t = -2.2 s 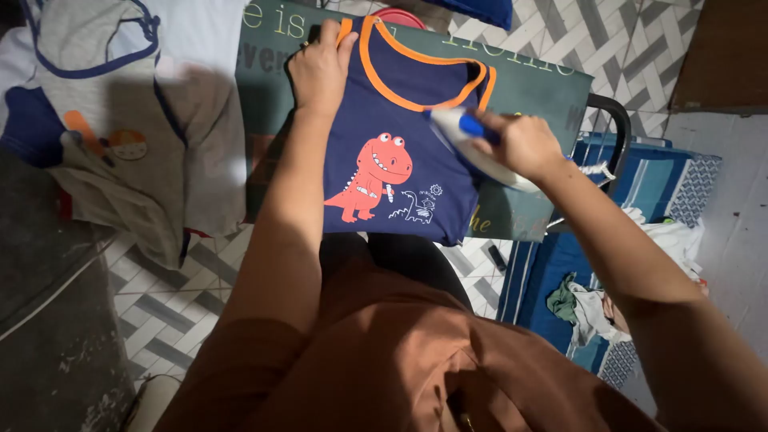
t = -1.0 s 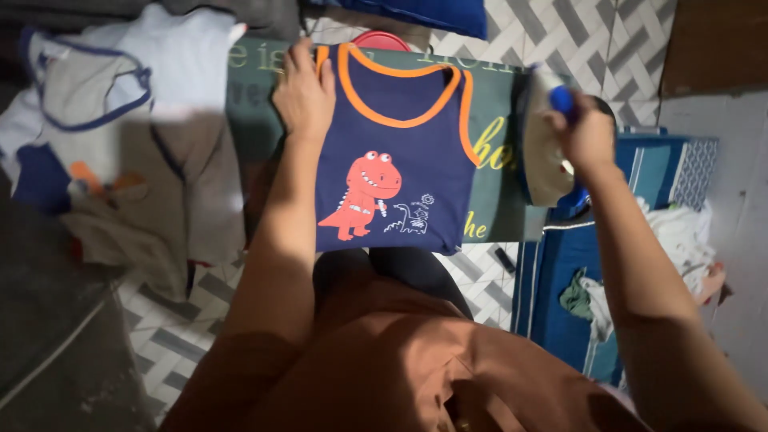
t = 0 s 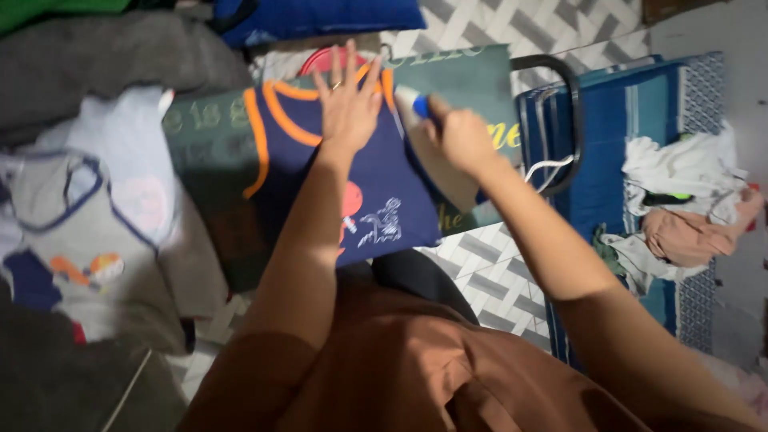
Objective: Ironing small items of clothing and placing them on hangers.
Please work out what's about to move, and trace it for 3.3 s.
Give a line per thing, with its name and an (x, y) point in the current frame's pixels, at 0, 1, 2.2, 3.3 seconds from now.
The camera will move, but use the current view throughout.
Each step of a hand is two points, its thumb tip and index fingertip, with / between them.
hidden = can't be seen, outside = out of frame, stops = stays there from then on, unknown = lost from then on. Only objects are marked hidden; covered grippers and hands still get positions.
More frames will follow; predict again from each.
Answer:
blue and white iron: (437, 146) (561, 129) stops
navy dinosaur tank top: (358, 174) (347, 189) (266, 174) outside
green plastic hanger: hidden hidden outside (617, 7)
left hand: (379, 95)/(376, 57) (346, 159)/(338, 146) (226, 187)/(211, 165) outside
right hand: (428, 123)/(435, 104) (491, 75)/(513, 44) outside (580, 115)/(582, 95)

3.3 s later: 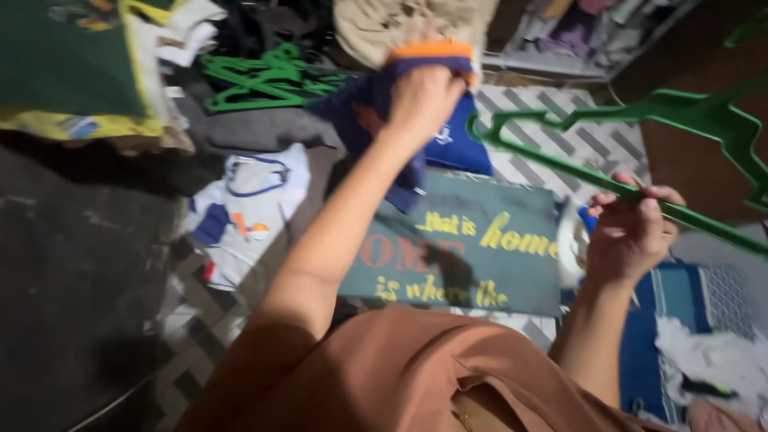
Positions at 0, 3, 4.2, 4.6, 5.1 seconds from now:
navy dinosaur tank top: (390, 114) (342, 161) (41, 92) (35, 104) (154, 176)
green plastic hanger: (654, 150) (321, 85) outside (112, 0) (112, 0)
right hand: (644, 201)/(644, 192) (436, 15)/(437, 11) outside (174, 143)/(150, 98) (272, 253)/(260, 226)

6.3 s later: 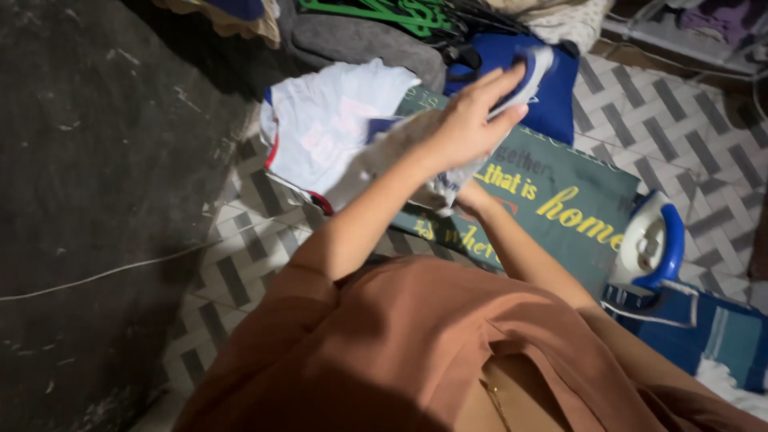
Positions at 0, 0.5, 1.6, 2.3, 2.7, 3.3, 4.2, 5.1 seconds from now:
gray baseball tank top with blue trim: (420, 150) (570, 207) (551, 169) (603, 149) (713, 216) (575, 200) (506, 191) (534, 183)
left hand: (517, 102)/(516, 61) (465, 71)/(467, 16) (529, 217)/(530, 209) (508, 170)/(494, 147) (499, 222)/(483, 209) unknown
right hand: (432, 177)/(426, 165) (617, 207)/(592, 189) (555, 194)/(539, 181) (567, 172)/(573, 164) outside unknown

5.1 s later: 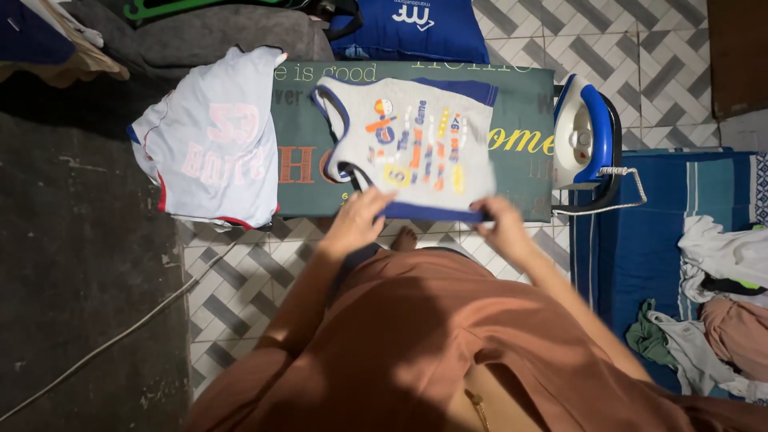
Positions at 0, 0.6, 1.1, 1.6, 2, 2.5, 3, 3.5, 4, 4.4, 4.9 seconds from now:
blue and white iron: (583, 133) (583, 133) (583, 133) (583, 133) (583, 133) (583, 133) (583, 133) (583, 133) (583, 133) (583, 133) (589, 112)
gray baseball tank top with blue trim: (414, 144) (437, 104) (480, 31) (422, 126) (422, 122) (422, 134) (423, 134) (418, 175) (429, 176) stops
left hand: (378, 214)/(392, 191) (342, 113)/(333, 104) (325, 17)/outside (326, 147)/(326, 141) (327, 151)/(331, 138) (400, 200)/(383, 180) (417, 190)/(397, 178) (391, 243)/(387, 239) (446, 132)/(432, 113) (425, 95)/(415, 93) (422, 91)/(412, 93)
right hand: (476, 223)/(476, 206) (560, 101)/(561, 90) (605, 111)/(606, 97) (484, 202)/(488, 196) (490, 203)/(491, 195) (490, 219)/(490, 207) (490, 221)/(493, 208) (485, 255)/(489, 250) (513, 114)/(522, 112) (513, 105)/(523, 105) (588, 111)/(609, 112)

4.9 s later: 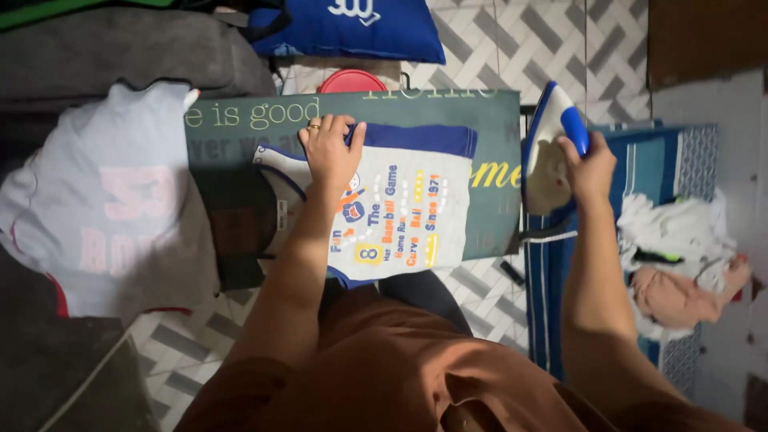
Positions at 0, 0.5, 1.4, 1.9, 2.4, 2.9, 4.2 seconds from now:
blue and white iron: (556, 154) (438, 149) (423, 151) (439, 154) (512, 135) (449, 154) (420, 138)
left hand: (363, 125)/(350, 126) (355, 130)/(347, 129) (349, 131)/(341, 133) (345, 130)/(338, 134) (350, 131)/(335, 127) (345, 124)/(334, 128) (340, 131)/(335, 133)
right hand: (553, 141)/(574, 139) (427, 151)/(440, 133) (415, 152)/(427, 130) (423, 151)/(436, 129) (507, 125)/(519, 114) (437, 146)/(451, 124) (405, 140)/(419, 113)

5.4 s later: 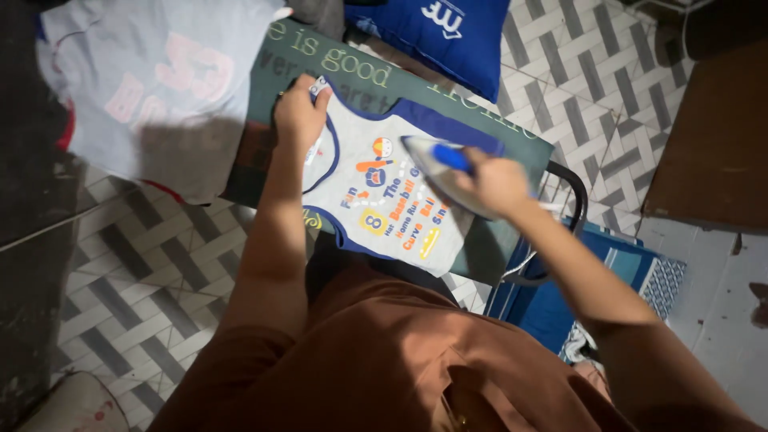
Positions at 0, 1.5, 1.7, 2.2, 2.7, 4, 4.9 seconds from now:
blue and white iron: (454, 174) (534, 208) (434, 186) (388, 170) (411, 173) (421, 199) (394, 163)
gray baseball tank top with blue trim: (382, 182) (394, 185) (384, 185) (375, 176) (376, 169) (398, 166) (390, 162)
left hand: (328, 90)/(315, 87) (324, 85)/(300, 80) (315, 91)/(302, 91) (310, 88)/(298, 84) (305, 86)/(291, 78) (321, 163)/(307, 160) (320, 162)/(312, 161)
right hand: (459, 173)/(470, 152) (539, 204)/(552, 184) (446, 183)/(449, 153) (387, 160)/(386, 133) (413, 164)/(417, 139) (417, 190)/(410, 162) (389, 157)/(381, 126)

